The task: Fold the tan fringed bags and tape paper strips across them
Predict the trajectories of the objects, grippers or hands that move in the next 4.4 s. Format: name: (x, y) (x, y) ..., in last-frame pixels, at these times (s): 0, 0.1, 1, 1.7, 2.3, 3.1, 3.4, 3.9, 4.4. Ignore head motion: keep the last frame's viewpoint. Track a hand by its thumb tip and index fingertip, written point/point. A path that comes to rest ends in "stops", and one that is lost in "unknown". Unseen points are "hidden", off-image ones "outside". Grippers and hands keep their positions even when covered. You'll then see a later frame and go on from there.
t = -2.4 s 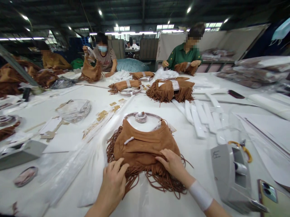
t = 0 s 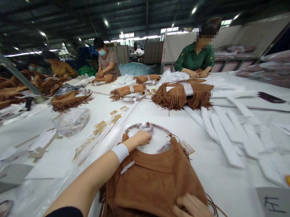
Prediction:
tan fringed suede bag: (154, 181) (154, 182) (146, 180) (148, 182) (147, 183) (147, 185) (145, 188) (148, 186) (149, 185)
left hand: (148, 141)/(148, 141) (148, 139)/(149, 138) (139, 206)/(145, 192) outside/(141, 209) (126, 211)/(132, 189) outside/(123, 192) outside/(149, 198) (148, 199)/(139, 201) (150, 203)/(139, 205)

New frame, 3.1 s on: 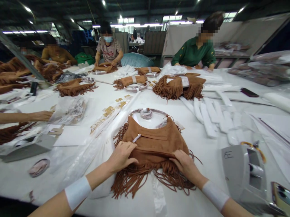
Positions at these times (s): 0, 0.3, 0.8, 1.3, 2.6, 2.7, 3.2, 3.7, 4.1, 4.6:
tan fringed suede bag: (153, 145) (152, 146) (153, 145) (153, 146) (155, 148) (155, 148) (156, 151) (153, 151) (154, 150) (155, 154)
left hand: (138, 162)/(137, 148) (151, 164)/(154, 150) (154, 152)/(147, 154) (155, 154)/(147, 156) (147, 159)/(155, 164) (145, 159)/(154, 163) (146, 161)/(155, 159) (147, 170)/(147, 173) (145, 169)/(146, 170) (157, 195)/(156, 171)
right hand: (170, 156)/(171, 157) (175, 162)/(177, 153) (182, 160)/(184, 167) (183, 178)/(183, 183) (152, 177)/(160, 165) (152, 179)/(158, 162) (158, 173)/(162, 174) (167, 177)/(168, 173) (178, 172)/(175, 174) (177, 187)/(164, 174)

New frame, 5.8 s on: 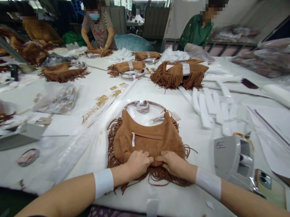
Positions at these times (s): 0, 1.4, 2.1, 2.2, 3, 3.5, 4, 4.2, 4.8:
left hand: (148, 161)/(149, 162) (136, 160)/(130, 158) (129, 154)/(125, 154) (130, 155)/(127, 154) (140, 165)/(141, 163) (130, 155)/(127, 158) (131, 151)/(129, 153) (135, 163)/(128, 158) (140, 169)/(143, 167)
right hand: (163, 163)/(157, 164) (161, 153)/(163, 156) (161, 154)/(163, 155) (161, 154)/(162, 155) (165, 166)/(158, 164) (161, 152)/(167, 159) (160, 152)/(163, 156) (159, 160)/(162, 157) (157, 172)/(151, 170)

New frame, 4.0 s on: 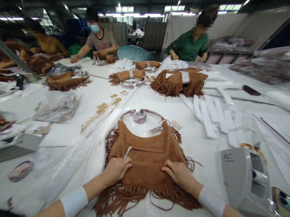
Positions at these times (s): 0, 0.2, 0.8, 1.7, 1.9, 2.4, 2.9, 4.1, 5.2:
white folded padding strip: hidden hidden hidden hidden hidden hidden hidden (206, 111) (148, 169)
left hand: (130, 164)/(128, 165) (134, 178)/(127, 172) (140, 186)/(143, 183) (132, 167)/(127, 168) (132, 165)/(129, 168) (144, 178)/(152, 173) (145, 177)/(156, 171) unknown
right hand: (162, 166)/(166, 169) (161, 175)/(164, 171) (159, 191)/(152, 187) (159, 165)/(166, 173) (158, 164)/(164, 171) (157, 165)/(162, 163) (159, 161)/(159, 162) (209, 117)/(210, 114) (177, 174)/(164, 172)

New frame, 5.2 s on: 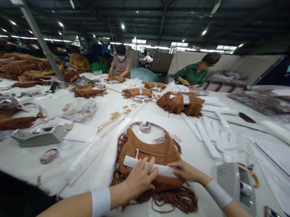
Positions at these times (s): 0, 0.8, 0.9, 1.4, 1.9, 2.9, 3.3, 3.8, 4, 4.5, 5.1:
translucent paper band: hidden hidden hidden hidden (148, 137) (149, 152) (149, 160) (148, 160) (148, 159) (149, 161) (149, 163)
left hand: (154, 186)/(155, 170) (149, 169)/(148, 169) (148, 169)/(147, 169) (149, 169)/(149, 167) (149, 167)/(150, 165) (147, 168)/(146, 168) (146, 169)/(152, 166) (145, 185)/(152, 174) (147, 188)/(151, 175) (150, 195)/(151, 175) (146, 190)/(151, 177)
right hand: (175, 173)/(165, 171) (161, 171)/(160, 164) (155, 173)/(155, 166) (156, 152)/(155, 156) (147, 136)/(148, 138) (155, 159)/(149, 156) (155, 178)/(148, 174) (150, 166)/(146, 158) (149, 167)/(146, 157) (158, 189)/(152, 176) (153, 203)/(149, 200)

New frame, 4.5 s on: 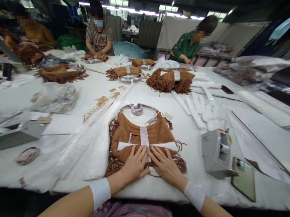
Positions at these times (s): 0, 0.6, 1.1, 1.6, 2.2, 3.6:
left hand: (149, 170)/(148, 152) (145, 166)/(148, 154) stops
right hand: (155, 163)/(149, 153) (151, 175)/(148, 173) (153, 176)/(147, 170) (152, 174)/(147, 170) (150, 182)/(143, 176) (149, 175)/(143, 174)

